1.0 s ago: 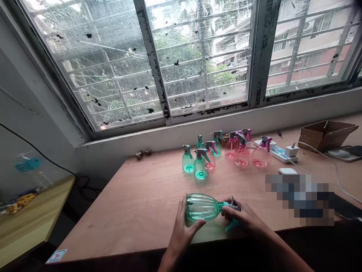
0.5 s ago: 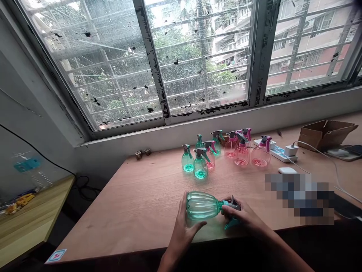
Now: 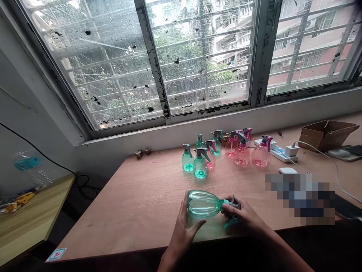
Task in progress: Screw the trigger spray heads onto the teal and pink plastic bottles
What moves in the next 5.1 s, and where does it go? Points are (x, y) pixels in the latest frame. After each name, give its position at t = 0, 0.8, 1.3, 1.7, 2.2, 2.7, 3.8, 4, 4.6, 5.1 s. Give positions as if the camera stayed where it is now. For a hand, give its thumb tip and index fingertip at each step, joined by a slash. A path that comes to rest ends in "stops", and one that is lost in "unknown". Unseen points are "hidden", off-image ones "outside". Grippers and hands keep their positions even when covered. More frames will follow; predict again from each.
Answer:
teal plastic bottle: (204, 204) (204, 204) (203, 203) (203, 203) (204, 201) (206, 202) (205, 222) (195, 214) (227, 172) (228, 165)
teal and grey spray head: (231, 207) (232, 208) (231, 207) (231, 207) (232, 206) (233, 207) (236, 224) (230, 206) (237, 154) (233, 148)
left hand: (203, 219)/(187, 192) (203, 217)/(189, 191) (202, 218)/(190, 192) (202, 217)/(190, 193) (202, 216)/(191, 193) (203, 220)/(191, 194) (196, 223)/(189, 207) (173, 211)/(178, 201) (197, 213)/(189, 197) (191, 204)/(186, 192)
right hand: (223, 204)/(224, 207) (222, 207)/(222, 207) (223, 206)/(221, 205) (222, 207)/(221, 207) (223, 204)/(222, 206) (225, 204)/(224, 205) (223, 211)/(222, 218) (233, 194)/(218, 205) (223, 168)/(228, 159) (224, 200)/(230, 182)

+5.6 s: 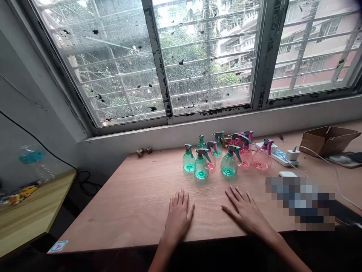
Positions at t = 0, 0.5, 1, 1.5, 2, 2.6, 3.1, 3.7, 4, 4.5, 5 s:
teal plastic bottle: (229, 165) (229, 165) (229, 165) (229, 165) (229, 165) (229, 165) (229, 165) (230, 160) (208, 166) (170, 194) (145, 214)
teal plastic bottle: (201, 168) (201, 168) (201, 168) (201, 168) (203, 172) (211, 245) (167, 224) (154, 180) (158, 176) stops
teal and grey spray head: (234, 150) (234, 150) (234, 150) (234, 150) (234, 150) (234, 150) (234, 150) (232, 145) (235, 168) (254, 174) (269, 179)
teal and grey spray head: (203, 153) (203, 153) (203, 153) (203, 153) (205, 156) (236, 223) (259, 203) (240, 190) stops
left hand: (193, 206)/(189, 194) (193, 206)/(189, 194) (193, 207)/(189, 194) (193, 206)/(190, 195) (196, 205)/(189, 188) (211, 264)/(209, 223) (170, 218)/(169, 206) (174, 181)/(158, 170) (221, 192)/(204, 172) (202, 221)/(201, 206) (146, 215)/(138, 203)
right hand: (223, 208)/(225, 191) (223, 208)/(225, 191) (224, 208)/(226, 191) (222, 203)/(223, 189) (201, 156)/(203, 158) (238, 221)/(226, 224) (265, 213)/(252, 201) (225, 142)/(230, 147) (234, 164)/(230, 163) unknown

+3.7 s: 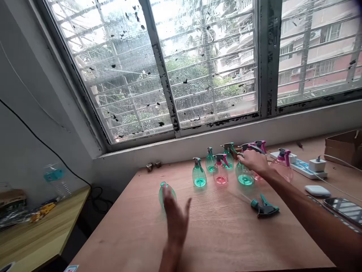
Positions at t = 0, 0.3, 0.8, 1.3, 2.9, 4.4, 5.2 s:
teal plastic bottle: (244, 174) (220, 184) (183, 214) (157, 235) (169, 193) stops
teal plastic bottle: (166, 197) (179, 186) stops
teal plastic bottle: (199, 177) (199, 177) (199, 177) (199, 177) (199, 177) (159, 228) (161, 215)
pink plastic bottle: (221, 175) (221, 175) (221, 175) (221, 175) (138, 237) (148, 205) (148, 205)
pink plastic bottle: (260, 170) (260, 170) (260, 170) (260, 170) (260, 170) (260, 170) (236, 243)
teal and grey spray head: (244, 156) (252, 183) (275, 190) (295, 195) hidden hidden hidden
teal and grey spray head: (197, 162) (197, 162) (197, 162) (197, 162) (197, 162) (253, 194) (244, 213)
pink and grey spray head: (222, 159) (222, 159) (222, 159) (222, 159) (254, 200) (237, 198) hidden
pink and grey spray head: (257, 151) (257, 151) (257, 151) (257, 151) (257, 151) (257, 151) (251, 228)
left hand: (186, 197)/(169, 185) (238, 211)/(217, 187) (220, 246)/(217, 227) (158, 236)/(149, 221) (144, 224)/(130, 218) (163, 232)/(151, 217) (246, 250)/(230, 220)
right hand: (236, 153)/(243, 158) (249, 179)/(244, 177) unknown

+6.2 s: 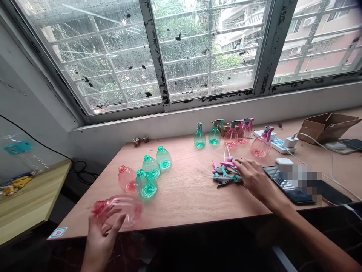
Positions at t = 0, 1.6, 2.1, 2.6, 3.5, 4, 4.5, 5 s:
teal plastic bottle: (200, 139) (200, 139) (200, 139) (200, 139) (200, 139) (200, 139) (200, 139) (190, 143)
pink plastic bottle: (120, 212) (138, 188) stops
pink plastic bottle: (230, 139) hidden (183, 197) (172, 159) (171, 163) stops
pink plastic bottle: (260, 147) (260, 147) (260, 147) (260, 147) (199, 195) (151, 232) (132, 179) (130, 175)
teal and grey spray head: (200, 126) (200, 126) (200, 126) (200, 126) (200, 126) (200, 126) (200, 126) (204, 134)
pink and grey spray head: (235, 124) (255, 253) (259, 155) (250, 170) (250, 170) hidden hidden hidden
pink and grey spray head: (268, 132) (268, 132) (268, 132) (268, 132) (249, 268) (240, 175) hidden hidden
right hand: (241, 171)/(231, 162) outside (260, 159)/(254, 150) (262, 128)/(266, 121) outside (252, 186)/(244, 177) (207, 136)/(207, 132) (201, 135)/(201, 137)

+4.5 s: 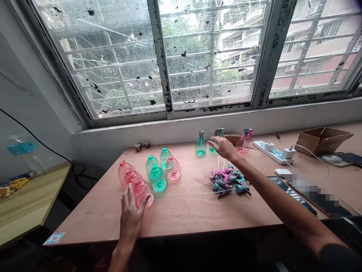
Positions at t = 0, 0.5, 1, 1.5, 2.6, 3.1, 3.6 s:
teal plastic bottle: (200, 147) (193, 150) (207, 215) (177, 206) (165, 142) stops
teal plastic bottle: (214, 147) (214, 147) (214, 147) (214, 147) (208, 141) (225, 217) (207, 210)
teal and grey spray head: (201, 134) (207, 142) (223, 189) hidden hidden hidden hidden
left hand: (148, 195)/(131, 182) (196, 188)/(184, 171) (218, 231)/(217, 211) (182, 212)/(178, 196) (188, 184)/(179, 167) (219, 205)/(215, 192) (202, 195)/(197, 186)
right hand: (209, 144)/(209, 141) (204, 143)/(203, 145) (230, 196)/(219, 193) unknown

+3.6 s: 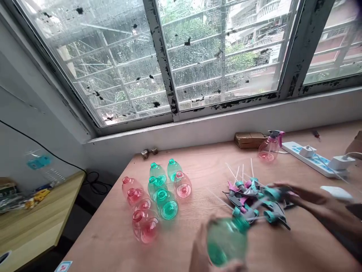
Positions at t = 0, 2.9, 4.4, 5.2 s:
teal plastic bottle: (227, 241) (187, 189) stops
pink plastic bottle: (268, 151) hidden (119, 229) (119, 229)
pink and grey spray head: (276, 136) (267, 183) (300, 209) (300, 209)

